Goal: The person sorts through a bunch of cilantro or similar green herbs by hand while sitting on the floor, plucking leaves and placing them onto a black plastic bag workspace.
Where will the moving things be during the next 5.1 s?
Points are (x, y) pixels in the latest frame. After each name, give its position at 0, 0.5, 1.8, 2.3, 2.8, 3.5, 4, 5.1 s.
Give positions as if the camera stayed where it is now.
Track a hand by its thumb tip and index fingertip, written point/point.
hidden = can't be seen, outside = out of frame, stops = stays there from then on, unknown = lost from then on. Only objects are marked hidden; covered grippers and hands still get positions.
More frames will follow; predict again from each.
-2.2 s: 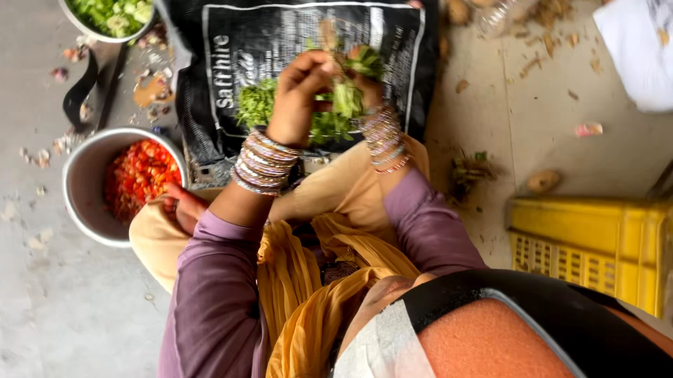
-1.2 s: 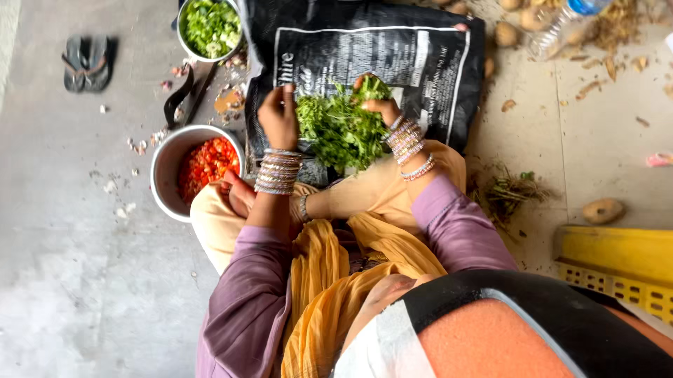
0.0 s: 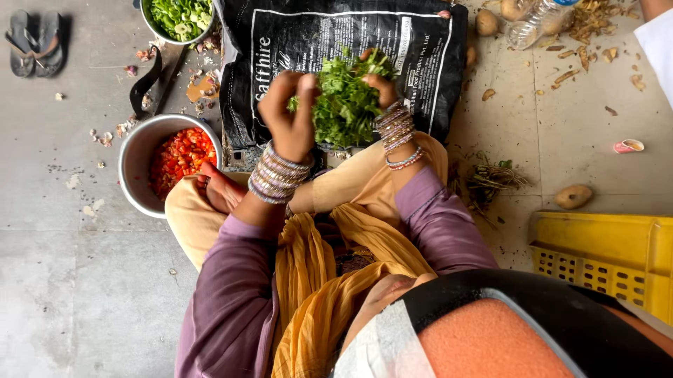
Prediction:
bunch of cilantro: (355, 92) (359, 93) (333, 118) (345, 129) (337, 136) (341, 119) (342, 113) (349, 100)
left hand: (309, 76)/(313, 84) (364, 108)/(358, 112) (308, 135)/(310, 126) (327, 137)/(315, 127) (301, 122)/(300, 128) (301, 106)/(301, 109) (302, 103)/(302, 107) (267, 71)/(274, 45)
right hand: (369, 78)/(364, 57) (360, 97)/(348, 77) (322, 121)/(321, 107) (311, 148)/(302, 96) (319, 152)/(318, 133) (323, 126)/(320, 120) (325, 122)/(321, 116) (345, 86)/(358, 62)

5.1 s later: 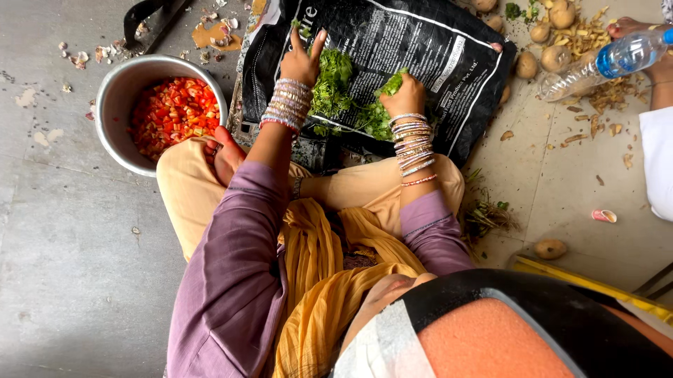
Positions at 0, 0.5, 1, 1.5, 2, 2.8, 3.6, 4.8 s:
bunch of cilantro: (382, 107) (381, 116) (381, 122) stops
left hand: (307, 55)/(322, 31) (325, 100)/(330, 86) (325, 97)/(328, 87) (302, 74)/(302, 82) (326, 114)/(323, 108) (326, 105)/(315, 104) (314, 97)/(310, 99) (325, 119)/(321, 113)
right hand: (382, 93)/(401, 73) (380, 105)/(391, 91) (381, 109)/(393, 95) (379, 110)/(395, 91) (378, 110)/(387, 99) (377, 111)/(391, 90) stops

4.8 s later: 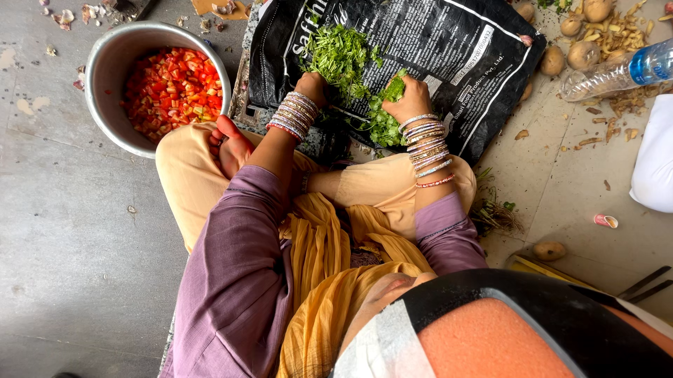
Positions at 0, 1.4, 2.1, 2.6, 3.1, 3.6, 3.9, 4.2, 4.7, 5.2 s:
bunch of cilantro: (386, 112) (388, 116) (389, 114) (389, 115) (390, 114) (389, 112) (385, 118) (385, 129) (387, 119) (375, 104)
left hand: (330, 103)/(326, 97) (239, 18)/outside (324, 51)/(329, 51) (337, 70)/(339, 71) (309, 46)/(307, 34) (335, 69)/(337, 72) (335, 69)/(336, 70) (329, 85)/(326, 84) (259, 26)/(244, 9) (275, 9)/(269, 13)
right hand: (385, 102)/(398, 81) (387, 104)/(397, 87) (388, 103)/(396, 85) (387, 105)/(401, 83) (389, 103)/(401, 84) (385, 103)/(399, 81) (384, 105)/(388, 92) (382, 118)/(399, 87) (386, 111)/(403, 81) (374, 95)/(383, 79)

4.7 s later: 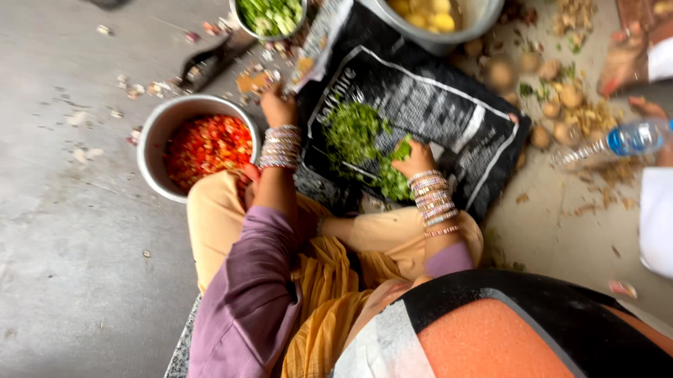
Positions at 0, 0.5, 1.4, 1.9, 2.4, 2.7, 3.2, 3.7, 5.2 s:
bunch of cilantro: (395, 170) (386, 156) (373, 164) (369, 172) (362, 177) (359, 172) (363, 170) (363, 165) (372, 156)
left hand: (292, 94)/(282, 82) (309, 81)/(304, 84) (355, 169)/(356, 149) (380, 172)/(365, 148) (365, 154)/(364, 154) (356, 144)/(353, 151) (352, 141)/(351, 147) (355, 133)/(354, 140) (334, 95)/(324, 85)
right hand: (395, 163)/(409, 139) (384, 149)/(392, 136) (366, 163)/(376, 125) (354, 169)/(374, 124) (349, 178)/(363, 126) (346, 180)/(360, 144) (361, 171)/(366, 157) (363, 162)/(367, 155) (372, 149)/(382, 126)

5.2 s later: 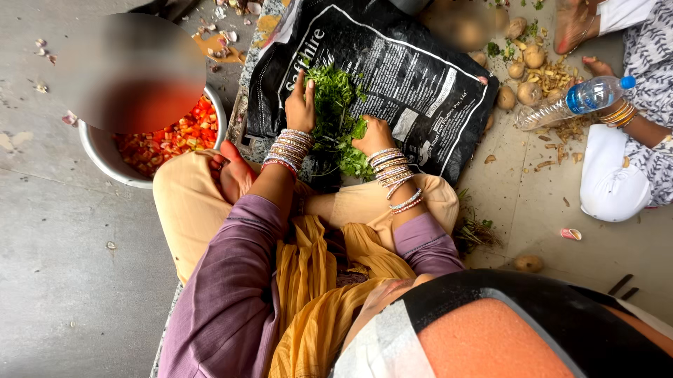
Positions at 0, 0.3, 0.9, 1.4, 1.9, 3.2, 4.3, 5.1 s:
bunch of cilantro: (354, 147) (353, 149) (360, 148) (361, 133) (379, 127) (356, 159) (347, 128) (364, 140)
left hand: (312, 79)/(300, 67) (316, 93)/(306, 68) (331, 106)/(322, 79) (361, 73)/(297, 24) (343, 150)/(254, 143) (383, 156)/(353, 112) (382, 78)/(373, 17) outside
right hand: (354, 140)/(364, 114) (357, 141)/(369, 116) (358, 143)/(371, 120) (362, 131)/(376, 106) (380, 122)/(398, 104) (347, 141)/(360, 95) (341, 130)/(345, 124) (352, 144)/(357, 133)

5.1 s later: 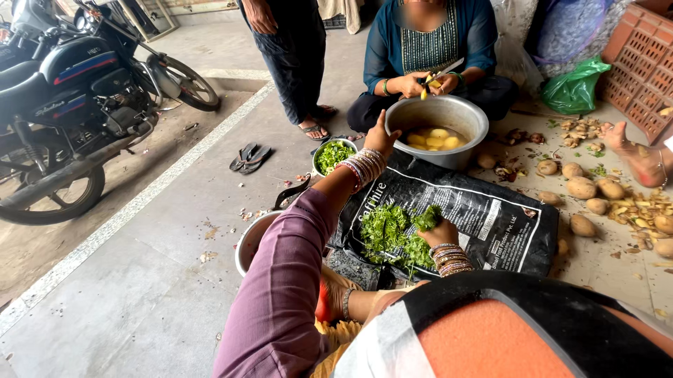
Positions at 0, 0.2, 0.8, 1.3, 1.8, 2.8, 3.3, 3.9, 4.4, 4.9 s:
bunch of cilantro: (423, 231) (423, 226) (424, 243) (429, 223) (428, 223) (390, 239) (395, 239) (401, 247) stops
left hand: (400, 132)/(382, 106) (391, 149)/(398, 123) (344, 138)/(359, 120) (299, 185)/(287, 161) (340, 71)/(293, 39) (371, 216)/(380, 237) (385, 221)/(386, 226) (396, 226)/(395, 242) (399, 231)/(396, 247) (401, 234)/(396, 245)
right hand: (412, 233)/(417, 227) (414, 230)/(419, 223) (412, 247)/(418, 237) (418, 233)/(424, 222) (419, 233)/(426, 221) (401, 246)/(399, 230) (399, 249)/(398, 232) (406, 257)/(407, 252) (410, 257)/(407, 244) (409, 256)/(410, 245)

